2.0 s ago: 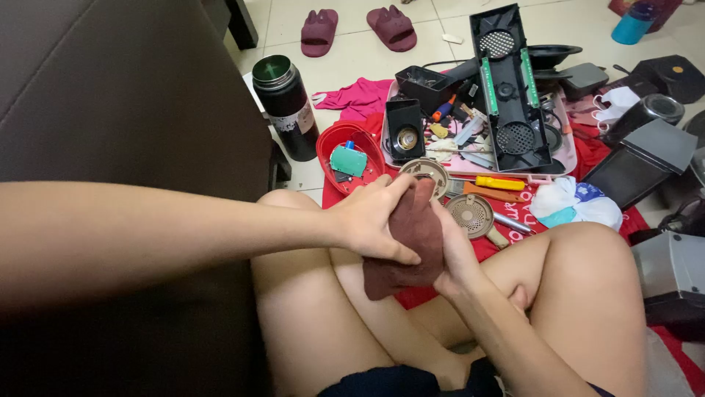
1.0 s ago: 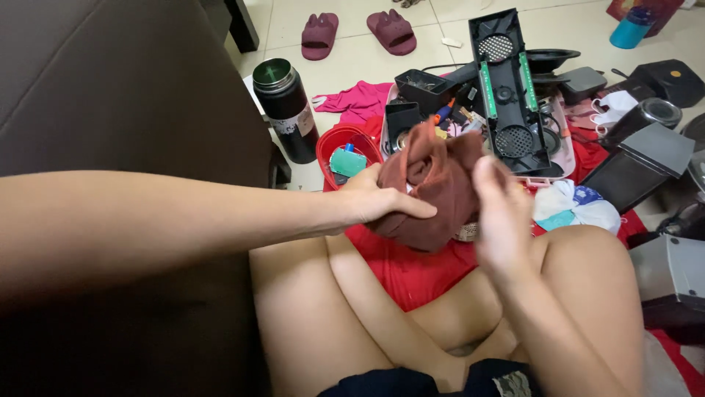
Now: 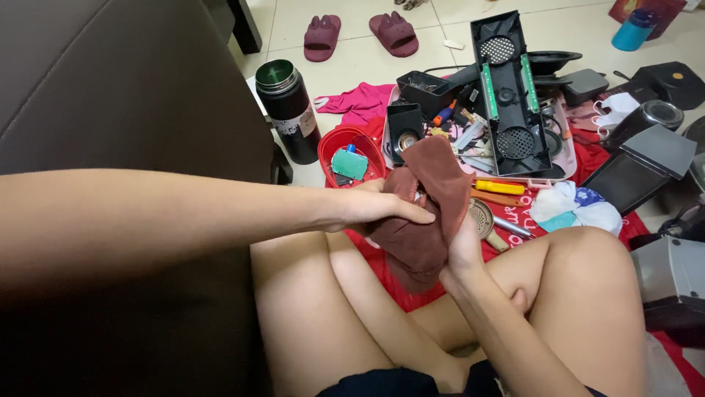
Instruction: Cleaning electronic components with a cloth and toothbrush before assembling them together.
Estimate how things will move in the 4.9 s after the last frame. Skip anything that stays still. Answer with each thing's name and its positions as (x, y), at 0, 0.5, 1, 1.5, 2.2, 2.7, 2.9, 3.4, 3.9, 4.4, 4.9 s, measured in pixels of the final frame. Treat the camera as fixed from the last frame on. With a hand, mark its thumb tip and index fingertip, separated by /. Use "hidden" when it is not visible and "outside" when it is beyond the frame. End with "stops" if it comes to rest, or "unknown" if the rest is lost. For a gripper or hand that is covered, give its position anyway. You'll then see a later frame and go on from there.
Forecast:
brown cloth: (424, 212) (415, 206) (430, 212) (408, 232) (414, 226) (419, 218) (413, 222) (411, 210) (409, 214) (427, 215) (446, 228)
white cylindrical device with mesh top: hidden hidden hidden (408, 217) (412, 212) hidden hidden hidden hidden (439, 204) (437, 228)
left hand: (424, 216)/(426, 207) (426, 189)/(396, 196) (429, 221)/(427, 205) (382, 224)/(356, 236) (387, 235)/(357, 224) (413, 218)/(391, 211) (391, 218)/(381, 210) (379, 198)/(366, 192) (377, 193)/(365, 194) (428, 226)/(411, 212) (438, 238)/(402, 205)
right hand: (436, 190)/(432, 182) (454, 196)/(426, 191) (439, 208)/(423, 204) (429, 209)/(408, 212) (431, 205)/(411, 207) (427, 198)/(410, 192) (430, 203)/(412, 195) (439, 203)/(417, 191) (440, 203)/(418, 196) (449, 207)/(434, 191) (473, 229)/(471, 220)

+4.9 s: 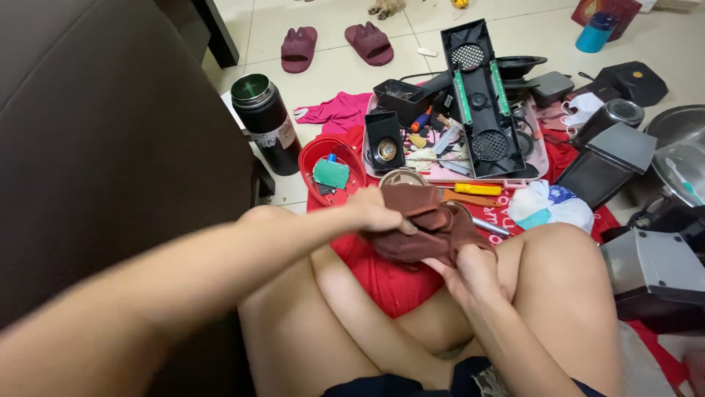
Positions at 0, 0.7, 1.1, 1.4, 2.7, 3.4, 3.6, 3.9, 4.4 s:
brown cloth: (427, 226) (459, 227) (515, 185) (475, 218) (464, 243) (457, 247) (477, 235) (487, 223) (459, 238)
white cylindrical device with mesh top: (413, 224) (412, 256) (386, 237) stops
left hand: (420, 235)/(385, 206) (427, 274)/(428, 236) (503, 282)/(469, 214) (415, 198)/(418, 208) (405, 234)/(416, 231) (432, 214)/(422, 215) (438, 207)/(415, 197) (464, 211)/(485, 200) (429, 256)/(442, 214)
right hand: (451, 225)/(450, 217) (492, 197)/(468, 201) (555, 159)/(528, 148) (514, 218)/(506, 217) (514, 242)/(490, 245) (534, 206)/(516, 205) (539, 195)/(519, 187) (528, 198)/(509, 201) (489, 202)/(477, 204)

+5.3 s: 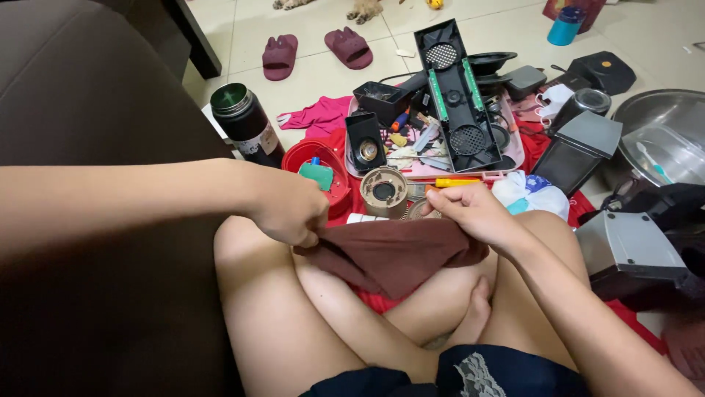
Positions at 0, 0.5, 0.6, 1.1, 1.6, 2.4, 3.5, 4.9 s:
brown cloth: (391, 254) (397, 250) (398, 250) (424, 193) (438, 207) (460, 188) (425, 248) (482, 225)
left hand: (307, 241)/(299, 246) (325, 212)/(325, 214) (361, 197)/(362, 201) (371, 154)/(380, 161) (390, 182)/(402, 189) (406, 113)/(410, 101) (406, 167)/(421, 173) (472, 239)/(492, 250)
right hand: (432, 193)/(425, 212) (442, 191)/(433, 208) (435, 238)/(431, 225) (506, 189)/(509, 179) (532, 181)/(530, 163) (477, 142)/(469, 151) (409, 131)/(405, 141) (430, 120)/(417, 134)

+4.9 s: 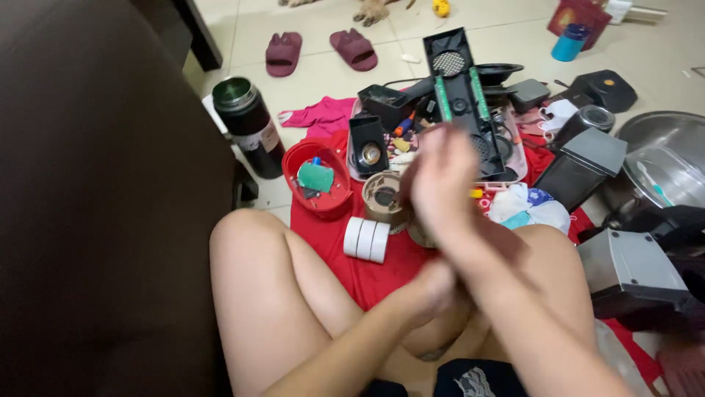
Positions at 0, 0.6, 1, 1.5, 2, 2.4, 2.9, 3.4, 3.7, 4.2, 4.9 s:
brown cloth: (485, 237) (421, 236) (402, 208) (398, 212) (396, 222) (385, 195) (405, 221) (452, 214) (550, 333) (545, 337) (538, 332)
left hand: (472, 251)/(491, 262) (389, 204)/(388, 186) (393, 155)/(383, 170) (342, 181)/(348, 179) (270, 177)/(293, 168) (269, 153)/(293, 139) (311, 222)/(298, 218) (367, 184)/(358, 203) (458, 304)/(471, 297) (433, 306)/(425, 282) (423, 306)/(414, 280)
right hand: (439, 131)/(424, 144) (413, 205)/(413, 177) (446, 197)/(450, 179) (472, 207)/(463, 201) (483, 214)/(486, 211) (521, 180)/(514, 159) (531, 172)/(525, 170) (571, 150)/(542, 169) (645, 196)/(628, 200) (482, 270)/(486, 252) (480, 273)/(484, 256)

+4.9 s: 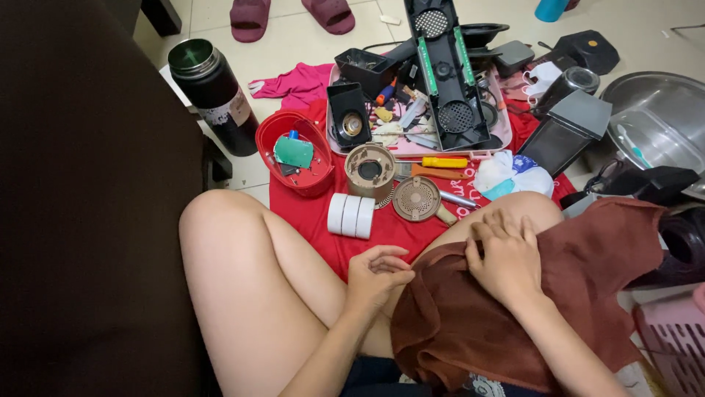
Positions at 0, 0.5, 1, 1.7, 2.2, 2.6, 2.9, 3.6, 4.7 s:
brown cloth: (529, 298) (530, 298) (530, 298) (530, 298) (530, 298) (530, 298) (530, 298) (530, 298) (516, 314)
white cylindrical device with mesh top: (350, 215) (339, 211) (343, 197) (369, 197) (422, 226) (465, 240) (506, 258) (475, 267) (414, 312)
left hand: (415, 278)/(405, 253) (363, 219)/(355, 233) (344, 236)/(343, 214) (377, 231)/(337, 219) (431, 238)/(370, 187) (339, 211)/(331, 202) (412, 279)/(373, 294) (402, 255)/(401, 252) (390, 243)/(410, 249)
right hand: (471, 243)/(474, 226) (427, 219)/(424, 220) (443, 220)/(445, 228) (437, 222)/(439, 235) (416, 199)/(417, 203) (506, 198)/(449, 185) (514, 214)/(456, 200) (502, 218)/(441, 207) (440, 264)/(428, 233)

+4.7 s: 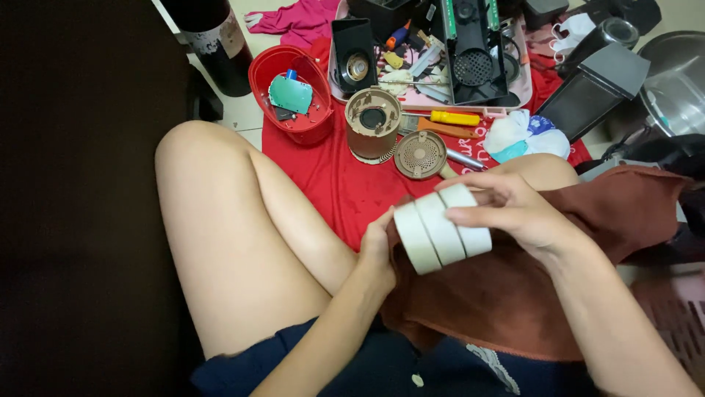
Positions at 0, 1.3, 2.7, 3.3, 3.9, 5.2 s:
brown cloth: (523, 276) (536, 262) (525, 271) stops
white cylindrical device with mesh top: (442, 228) (454, 188) (387, 187) (383, 190) (385, 200) (392, 200)
left hand: (394, 197)/(414, 206) (403, 204)/(424, 209) (356, 155)/(383, 188) (336, 155)/(374, 188) (358, 162)/(394, 199) (366, 169)/(403, 201)
right hand: (450, 217)/(438, 185) (447, 189)/(469, 159) (377, 191)/(398, 148) (430, 241)/(396, 150) (463, 244)/(394, 172) (450, 234)/(396, 170)

